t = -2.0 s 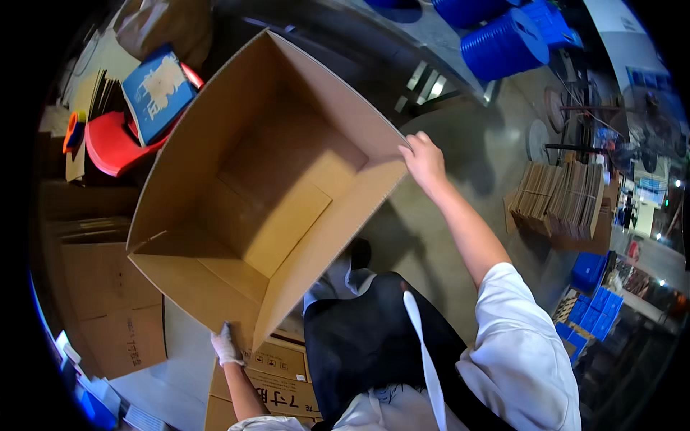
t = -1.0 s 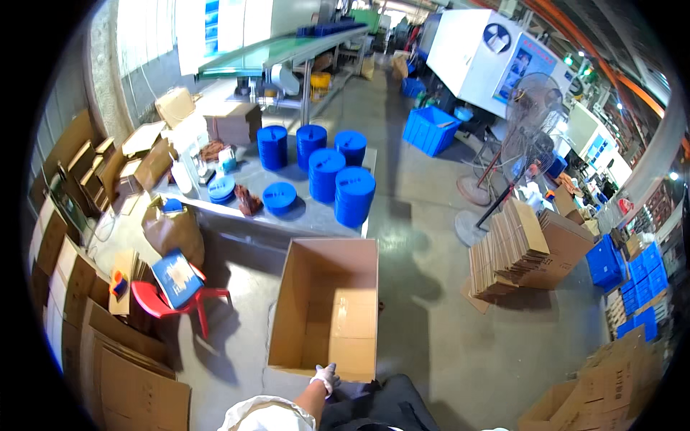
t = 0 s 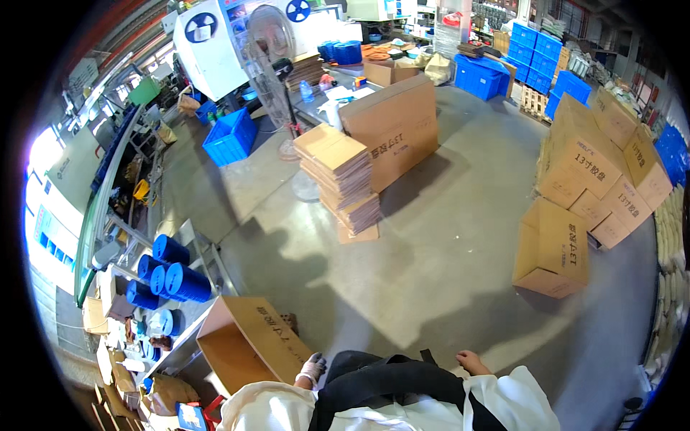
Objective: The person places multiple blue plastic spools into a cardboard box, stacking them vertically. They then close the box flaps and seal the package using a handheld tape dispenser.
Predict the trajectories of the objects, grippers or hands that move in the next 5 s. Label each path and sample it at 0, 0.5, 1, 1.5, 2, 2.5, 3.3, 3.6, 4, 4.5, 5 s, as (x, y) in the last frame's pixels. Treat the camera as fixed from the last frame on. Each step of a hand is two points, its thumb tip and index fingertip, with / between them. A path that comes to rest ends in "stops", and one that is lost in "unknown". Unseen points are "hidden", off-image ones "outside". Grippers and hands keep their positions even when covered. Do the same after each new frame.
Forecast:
tall stack of blue plastic spools: (347, 52) (347, 52) (347, 52) (347, 52) (347, 52) (347, 52) (347, 52) (347, 53) (342, 58) (350, 48) (383, 38)
left hand: (322, 360)/(320, 355) (345, 290)/(342, 290) (420, 153)/(417, 153) (415, 163)/(412, 168) (447, 81)/(444, 81) (434, 103)/(432, 106) (411, 70)/(409, 74) (438, 68)/(439, 70) (442, 66)/(444, 70) (433, 66)/(435, 70) (419, 65)/(418, 68)
right hand: (455, 357)/(455, 357) (480, 291)/(480, 292) (502, 248)/(503, 251) (503, 145)/(503, 147) (498, 119)/(498, 122) (471, 80)/(471, 82) (379, 51)/(375, 50) (359, 52)/(353, 52) (360, 59)/(357, 61) (364, 49)/(361, 50) (384, 23)/(383, 26)

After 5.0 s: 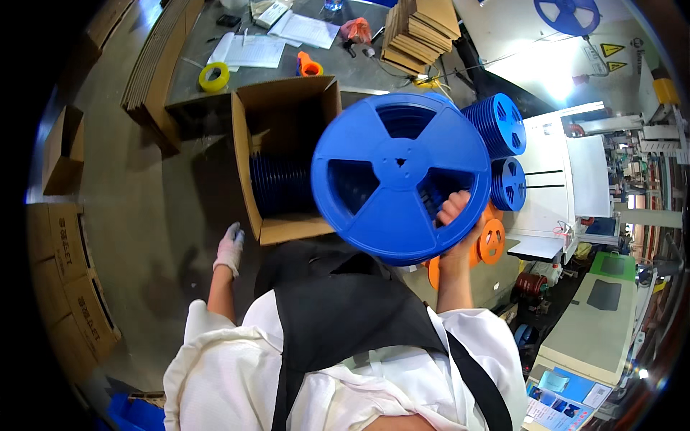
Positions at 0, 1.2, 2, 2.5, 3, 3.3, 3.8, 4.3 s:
tall stack of blue plastic spools: (401, 176) (385, 201) (392, 200) (403, 202) (407, 197) (400, 202) (397, 197) (408, 219)
small bunch of blue plastic spools: hidden hidden (229, 173) (335, 170) (278, 169) (247, 182) (263, 174) (340, 196)
left hand: (242, 232)/(237, 223) (305, 245)/(321, 229) (225, 229)/(222, 222) (314, 242)/(320, 228) (240, 208)/(244, 203) (207, 224)/(211, 217) (306, 249)/(303, 216) (322, 248)/(327, 232)
right hand: (484, 213)/(470, 207) (453, 197)/(433, 189) (472, 213)/(456, 204) (471, 196)/(450, 190) (453, 191)/(434, 187) (466, 216)/(451, 212) (477, 204)/(460, 202) (462, 183)/(432, 171)

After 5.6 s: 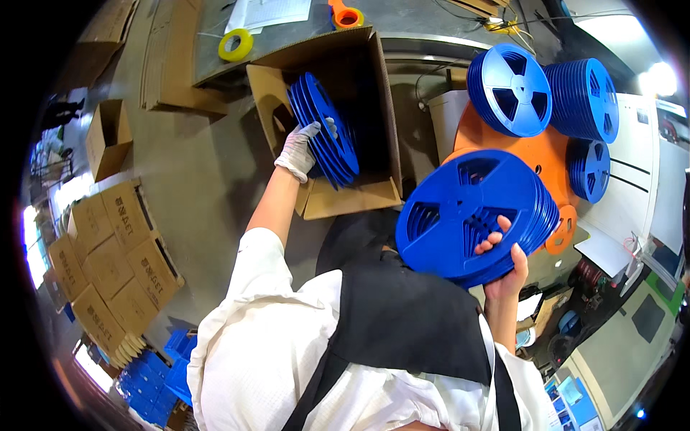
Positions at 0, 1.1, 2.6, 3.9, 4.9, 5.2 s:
tall stack of blue plastic spools: (475, 219) (465, 224) (456, 215) (500, 224) (523, 233) (503, 218)
small bunch of blue plastic spools: (323, 129) (343, 92) (335, 107) hidden hidden hidden
thick bunch of blue plastic spools: hidden hidden hidden (357, 193) (447, 188) (398, 174)
left hand: (320, 124)/(325, 118) (336, 90)/(338, 85) (336, 100)/(329, 97) (325, 258)/(323, 240) (412, 258)/(423, 248) (326, 214)/(342, 202)
right hand: (516, 246)/(502, 218) (502, 261)/(492, 240) (494, 250)/(484, 232) (548, 216)/(531, 197) (585, 230)/(563, 201) (545, 201)/(527, 184)

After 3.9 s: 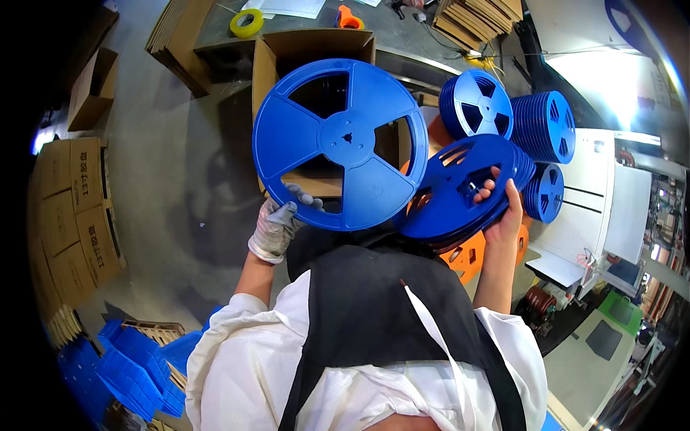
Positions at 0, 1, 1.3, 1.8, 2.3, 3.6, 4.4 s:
tall stack of blue plastic spools: (466, 191) (489, 188) (469, 183) (460, 190) (445, 164) (376, 141) (451, 170)
thick bunch of blue plastic spools: (340, 144) (421, 150) (385, 120) (338, 111) (299, 104) (324, 140) (292, 131)
left hand: (295, 204)/(296, 187) (381, 216)/(396, 201) (317, 139)/(331, 137) (273, 139)/(282, 135) (316, 177)/(311, 154) (316, 167)/(320, 156) (223, 164)/(235, 155)
right hand: (510, 181)/(493, 168) (545, 183)/(522, 158) (506, 167)/(490, 157) (501, 198)/(490, 186) (524, 223)/(512, 191) (347, 184)/(360, 163) (494, 208)/(490, 194)

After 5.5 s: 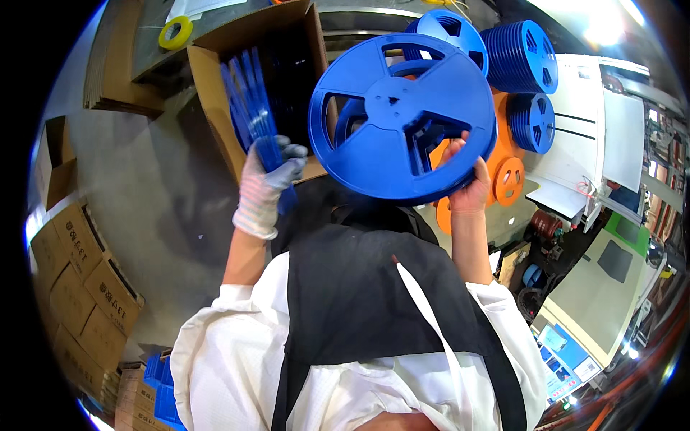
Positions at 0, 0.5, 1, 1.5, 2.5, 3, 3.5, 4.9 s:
tall stack of blue plastic spools: (402, 119) (383, 132) (429, 144) (421, 125) (400, 110) (440, 145) (422, 129) (372, 137)
thick bunch of blue plastic spools: (257, 124) (321, 134) (253, 141) (247, 135) (307, 128) (258, 148) (259, 149) (275, 126)
left hand: (298, 164)/(286, 142) (331, 168)/(330, 148) (194, 203)/(203, 172) (238, 176)/(243, 145) (295, 143)/(306, 129) (184, 197)/(207, 162) (215, 177)/(236, 143) (264, 184)/(260, 155)
right hand: (474, 154)/(462, 136) (387, 147)/(383, 130) (490, 167)/(471, 148) (506, 177)/(487, 151) (423, 130)/(414, 117) (500, 180)/(485, 160) (501, 176)/(483, 151) (409, 144)/(407, 100)

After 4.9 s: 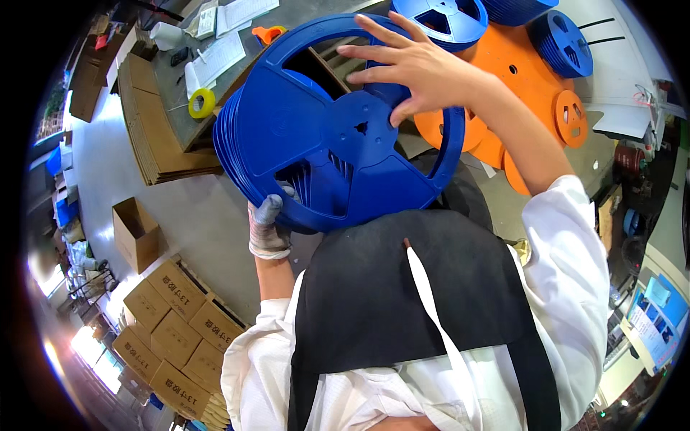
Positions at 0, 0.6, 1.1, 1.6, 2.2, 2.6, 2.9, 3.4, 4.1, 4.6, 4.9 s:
tall stack of blue plastic spools: (351, 124) (351, 133) (328, 128) (340, 80) (289, 148) (284, 133) (277, 114) (284, 96) (285, 98) (291, 99) (285, 102)
thick bunch of blue plastic spools: (275, 151) (287, 172) (274, 178) (286, 159) (277, 156) (278, 136) (269, 120) (276, 101) (278, 102) stops
left hand: (277, 197)/(277, 176) (286, 204)/(283, 186) (270, 207)/(268, 192) (279, 163)/(272, 151) (267, 171)/(267, 158) (238, 173)/(245, 156) (261, 124)/(265, 120) (271, 107)/(273, 105) (272, 108)/(271, 105) stops
right hand: (391, 114)/(364, 78) (392, 137)/(353, 96) (443, 87)/(429, 77) (449, 51)/(404, 54) (318, 158)/(308, 132) (436, 140)/(431, 140) (436, 157)/(435, 156) (439, 180)/(438, 177) stops

